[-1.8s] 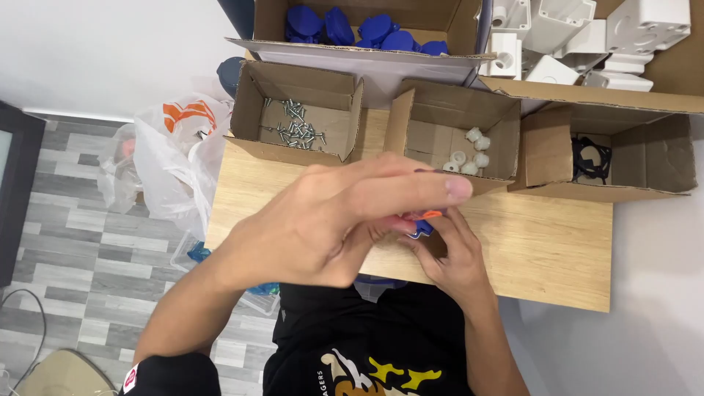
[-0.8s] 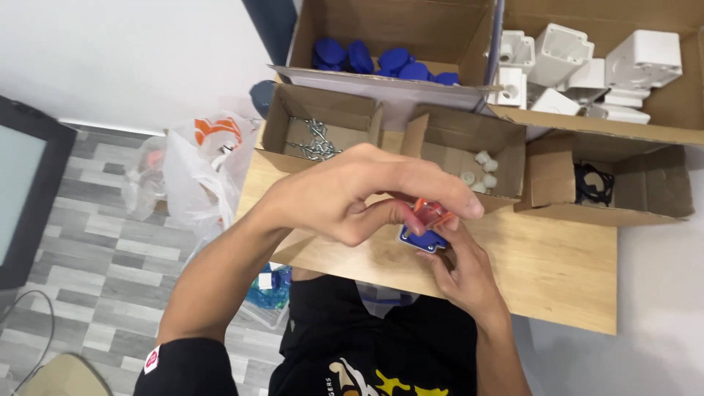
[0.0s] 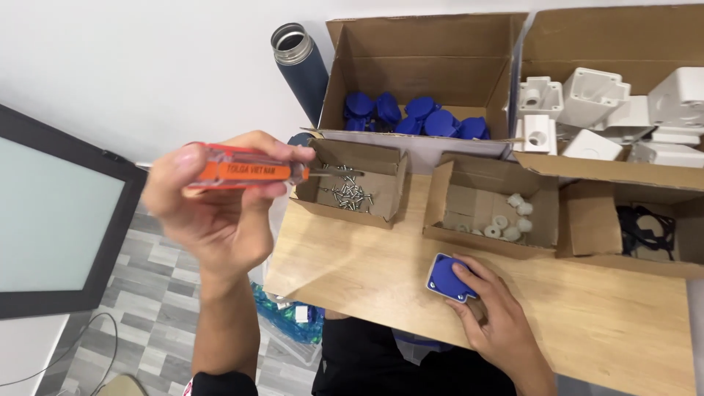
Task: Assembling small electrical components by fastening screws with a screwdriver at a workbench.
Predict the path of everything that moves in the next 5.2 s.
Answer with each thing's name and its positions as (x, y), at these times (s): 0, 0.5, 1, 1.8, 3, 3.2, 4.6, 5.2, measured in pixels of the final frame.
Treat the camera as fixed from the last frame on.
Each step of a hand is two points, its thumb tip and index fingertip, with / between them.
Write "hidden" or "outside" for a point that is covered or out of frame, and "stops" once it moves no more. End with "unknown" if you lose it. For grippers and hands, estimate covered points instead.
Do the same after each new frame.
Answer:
orange-handled screwdriver: (275, 172) (295, 143) (289, 148) (293, 244) (363, 285) (362, 285) (501, 347) (558, 350)
small silver screw: hidden hidden hidden (447, 232) (489, 297) (486, 297) hidden (454, 353)
left hand: (259, 171)/(201, 163) (284, 150)/(271, 131) (283, 153)/(267, 135) (270, 256)/(197, 246) (344, 287)/(299, 272) (344, 287)/(299, 272) (504, 379)/(513, 329) (508, 348)/(487, 279)
right hand: (451, 305)/(455, 266) (451, 304)/(454, 264) (450, 304)/(455, 266) (462, 300)/(476, 269) (487, 306)/(499, 296) (487, 305)/(501, 295) (551, 393)/(583, 319) (620, 371)/(685, 320)

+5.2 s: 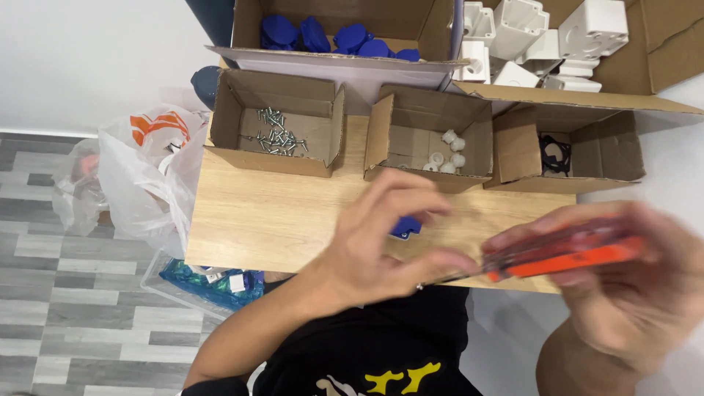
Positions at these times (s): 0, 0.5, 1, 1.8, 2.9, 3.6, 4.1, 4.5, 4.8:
orange-handled screwdriver: (517, 264) (547, 171) (500, 176) (498, 167) (474, 219) (482, 263) (475, 250) (473, 260) (488, 250)
white socket box with blue cover: (405, 224) (402, 217) (401, 220) (401, 223) (394, 238) stops
small silver screw: (419, 287) (427, 195) (423, 198) (448, 212) (426, 298) (436, 327) (435, 325) (431, 328) (433, 318)
left hand: (471, 271)/(451, 206) (429, 237)/(414, 189) (420, 236)/(414, 201) (417, 240)/(417, 208) (405, 261)/(414, 236) (394, 266)/(408, 243) stops
right hand: (566, 273)/(636, 214) (599, 171)/outside (536, 181)/(606, 133) (496, 174)/(549, 109) (488, 196)/(511, 124) (490, 254)/(524, 170) (420, 245)/(490, 195) (458, 249)/(510, 192) (447, 232)/(498, 183)

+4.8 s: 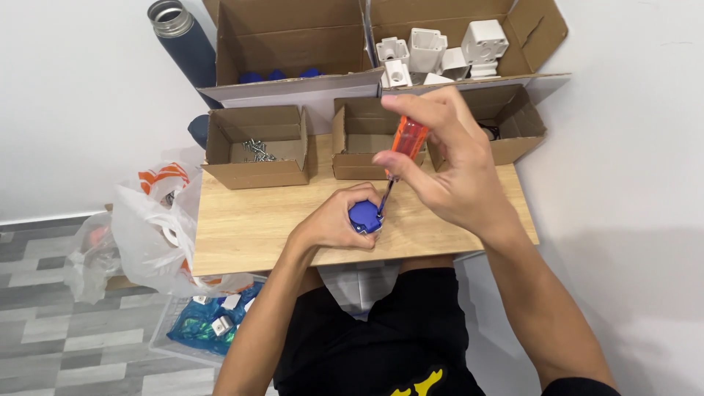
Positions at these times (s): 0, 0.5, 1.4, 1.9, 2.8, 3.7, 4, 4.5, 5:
small silver screw: (378, 216) (382, 204) (375, 196) (375, 199) (373, 196) (376, 203) (376, 198) hidden hidden
right hand: (375, 156)/(387, 106) (380, 163)/(389, 113) (405, 160)/(396, 99) (381, 176)/(394, 115) (408, 169)/(392, 116) (380, 186)/(399, 125) (402, 168)/(386, 117) (371, 183)/(397, 133) (380, 171)/(412, 120)

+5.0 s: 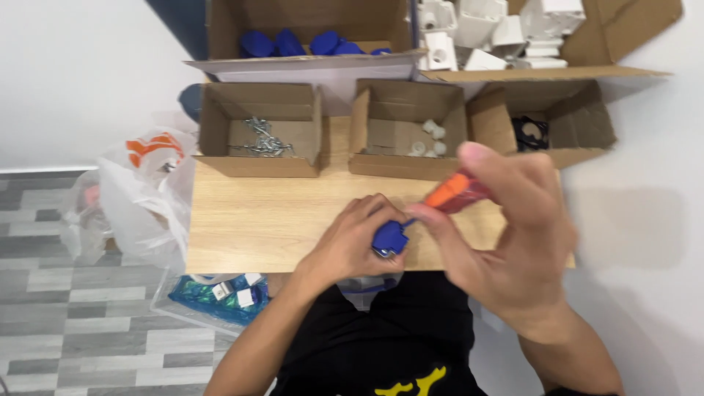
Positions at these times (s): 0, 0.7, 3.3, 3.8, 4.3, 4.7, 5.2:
orange-handled screwdriver: (442, 198) (362, 109) hidden hidden hidden (433, 150) (418, 157)
white socket box with blue cover: (388, 239) (381, 238) (384, 219) stops
small silver screw: hidden hidden outside (357, 47) (367, 127) (373, 177) (368, 179)
left hand: (402, 258)/(406, 221) (402, 253)/(403, 222) outside (348, 14)/(342, 18) (357, 114)/(356, 91) (345, 99)/(337, 74) (355, 100)/(341, 88)
right hand: (413, 201)/(472, 153) (370, 121)/(394, 90) unknown

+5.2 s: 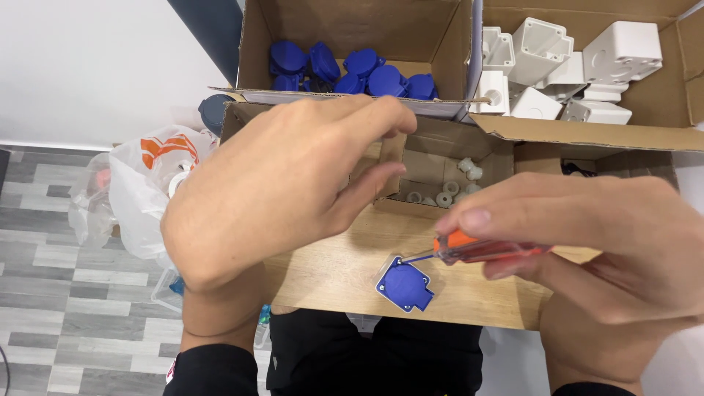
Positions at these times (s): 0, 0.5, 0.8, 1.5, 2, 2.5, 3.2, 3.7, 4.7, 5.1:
orange-handled screwdriver: (462, 246) (468, 266) (485, 268) (571, 236) (559, 240) (569, 244) (558, 245) (526, 233) (543, 219) (535, 222)
white socket box with blue cover: (404, 285) (408, 288) (422, 279) (416, 263) stops
small silver screw: (425, 279) (428, 281) (443, 282) (432, 279) stops
small silver screw: (399, 262) (423, 266) (451, 261) (538, 236) hidden hidden hidden hidden (506, 240) (493, 241)
left hand: (394, 166)/(380, 152) (410, 348)/(413, 244) (424, 310)/(434, 249) (397, 293)/(441, 246) (393, 291)/(440, 247) (391, 294)/(429, 242) (391, 290)/(427, 256) (392, 295)/(429, 245) stops
right hand: (514, 243)/(467, 227) (516, 252)/(482, 253) (499, 284)/(499, 255) (612, 224)/(564, 190) (563, 227)/(536, 220) (584, 229)/(541, 195) (581, 243)/(530, 204) (506, 244)/(501, 220) (551, 244)/(512, 181) (525, 238)/(528, 200)

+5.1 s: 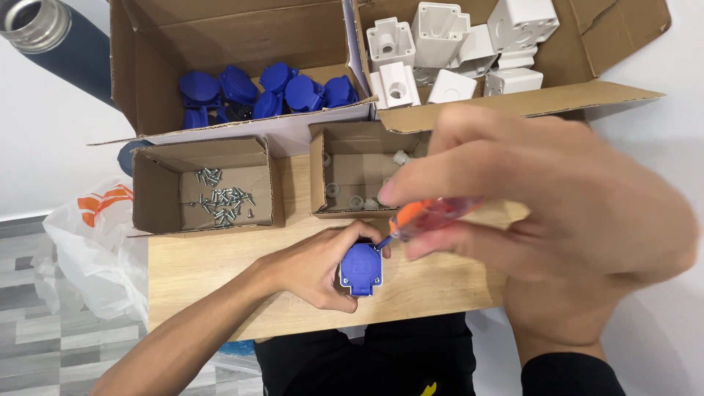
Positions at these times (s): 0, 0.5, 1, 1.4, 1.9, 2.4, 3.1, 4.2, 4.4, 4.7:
orange-handled screwdriver: (414, 220) (417, 231) (412, 226) (418, 227) (443, 260) (412, 236) (412, 231) (424, 251) (409, 238) (427, 245)
small silver screw: (377, 249) (378, 247) (384, 247) (384, 244) (386, 244) (389, 244) (392, 245) hidden hidden hidden
right hand: (415, 236)/(396, 202) (450, 217)/(379, 212) (434, 230)/(363, 198) (405, 246)/(385, 207) (473, 220)/(380, 256) (449, 229)/(356, 196) (452, 224)/(367, 204) (409, 280)/(385, 249) (410, 258)/(350, 221) (456, 231)/(383, 231)

